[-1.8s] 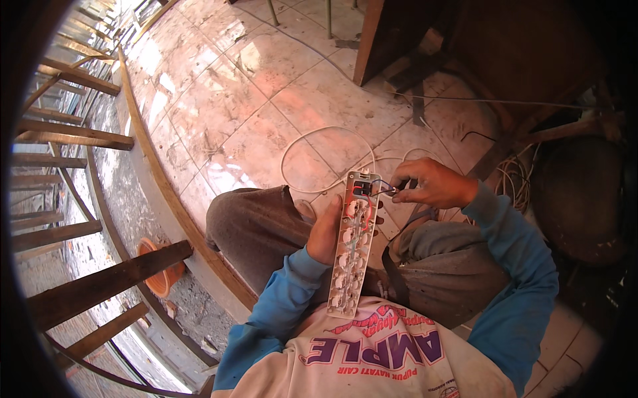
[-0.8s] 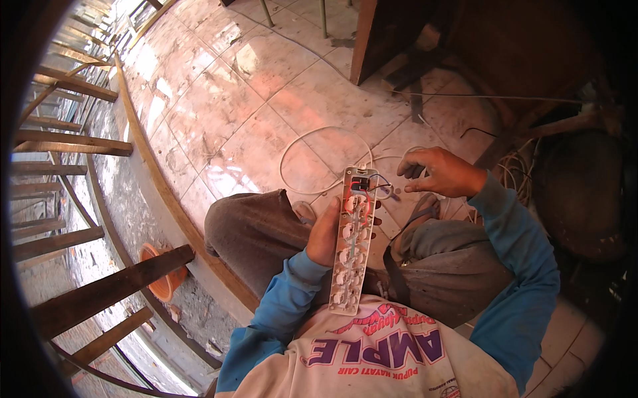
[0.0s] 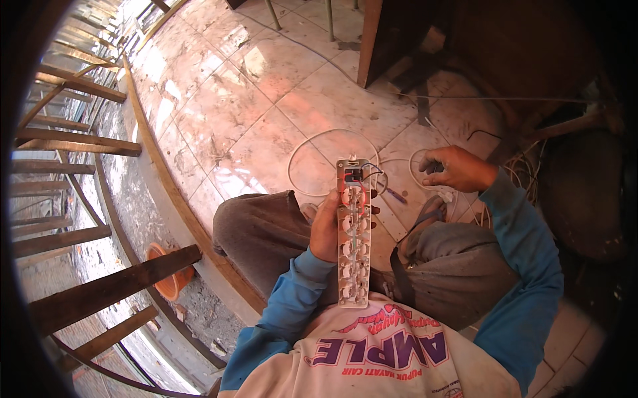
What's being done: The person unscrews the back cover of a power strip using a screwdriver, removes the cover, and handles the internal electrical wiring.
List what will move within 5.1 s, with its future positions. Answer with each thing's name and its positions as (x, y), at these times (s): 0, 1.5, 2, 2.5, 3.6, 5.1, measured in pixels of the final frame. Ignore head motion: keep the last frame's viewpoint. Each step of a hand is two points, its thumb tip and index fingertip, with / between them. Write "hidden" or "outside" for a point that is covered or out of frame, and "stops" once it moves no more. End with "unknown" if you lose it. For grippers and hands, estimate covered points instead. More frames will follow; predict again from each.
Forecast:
opened white power strip: (354, 233) (344, 203) (321, 192) (334, 181) stops
white plug with cord: (446, 197) (446, 197) (446, 197) (446, 197) (454, 194) (622, 175)
left hand: (329, 192)/(360, 187) (294, 184)/(293, 172) (300, 193)/(299, 179) (305, 191)/(304, 179) (387, 236)/(382, 220) (378, 238)/(374, 219)
right hand: (426, 183)/(426, 170) (361, 199)/(358, 202) (330, 192)/(332, 194) (354, 187)/(357, 184) (454, 189)/(451, 201) (619, 167)/(619, 164)

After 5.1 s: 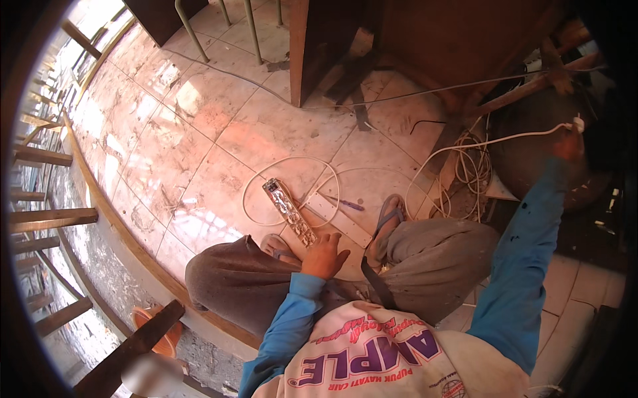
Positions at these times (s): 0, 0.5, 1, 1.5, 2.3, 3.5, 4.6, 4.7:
left hand: (346, 252)/(337, 235) (349, 249)/(342, 229) (327, 238)/(323, 227) (296, 111)/(297, 97) (283, 145)/(275, 138) (288, 162)/(275, 151) (298, 190)/(291, 178) (341, 220)/(331, 203)

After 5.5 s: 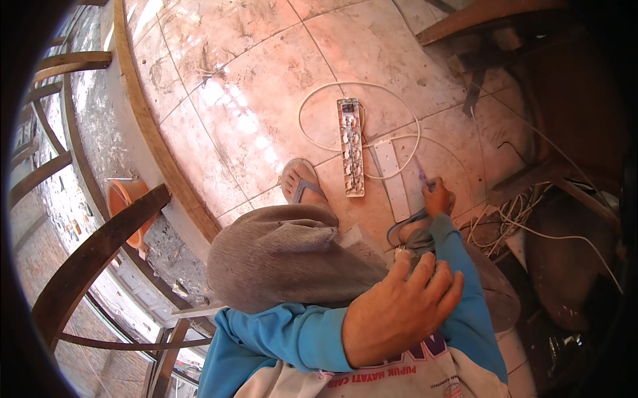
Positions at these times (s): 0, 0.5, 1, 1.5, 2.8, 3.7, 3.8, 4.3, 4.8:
purple tester screwdriver: (424, 177) (452, 119) (386, 86) (368, 83) (371, 86) (371, 87) (371, 87) (364, 84) (364, 84)
left hand: (436, 308)/(457, 272) (433, 332)/(458, 303) (444, 347)/(465, 314) (446, 341)/(467, 309) (455, 344)/(470, 307) (447, 342)/(466, 309) (447, 342)/(467, 310) unknown
right hand: (427, 185)/(431, 181) (478, 133)/(484, 129) (410, 74)/(418, 70) (383, 72)/(390, 70) (389, 74)/(395, 73) (389, 75)/(395, 73) (390, 75)/(395, 74) (382, 71)/(387, 69) (382, 72)/(387, 71)

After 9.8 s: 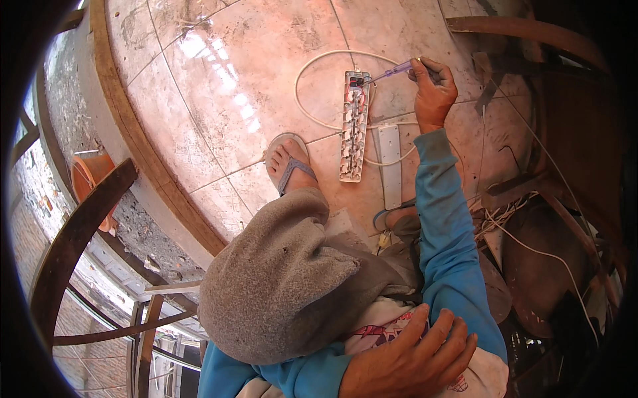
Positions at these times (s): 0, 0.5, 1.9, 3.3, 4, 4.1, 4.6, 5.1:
purple tester screwdriver: (395, 71) (395, 70) (408, 76) (424, 103) (408, 104) (404, 102) (392, 92) (393, 91)
right hand: (414, 61)/(419, 60) (414, 60)/(419, 59) (431, 68)/(436, 67) (448, 99)/(452, 100) (435, 99)/(438, 99) (429, 97)/(433, 97) (412, 85)/(417, 84) (414, 86)/(419, 84)

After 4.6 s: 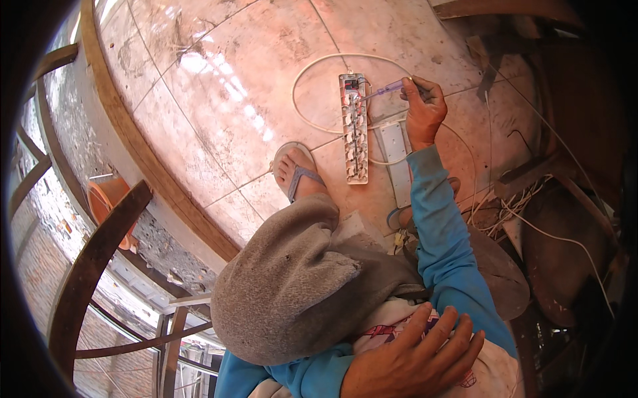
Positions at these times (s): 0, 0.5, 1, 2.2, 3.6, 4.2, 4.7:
purple tester screwdriver: (387, 90) (388, 89) (389, 88) (390, 87) (413, 105) (409, 107) (451, 118)
left hand: (464, 374)/(477, 338) (462, 373)/(476, 338) (462, 371)/(476, 339) (463, 372)/(476, 339) (458, 369)/(477, 340) (456, 368)/(478, 341) (434, 345)/(466, 314)
right hand: (406, 80)/(411, 78) (408, 80)/(413, 79) (409, 80)/(414, 78) (413, 78)/(418, 77) (440, 97)/(444, 96) (435, 97)/(439, 96) (487, 110)/(486, 106)

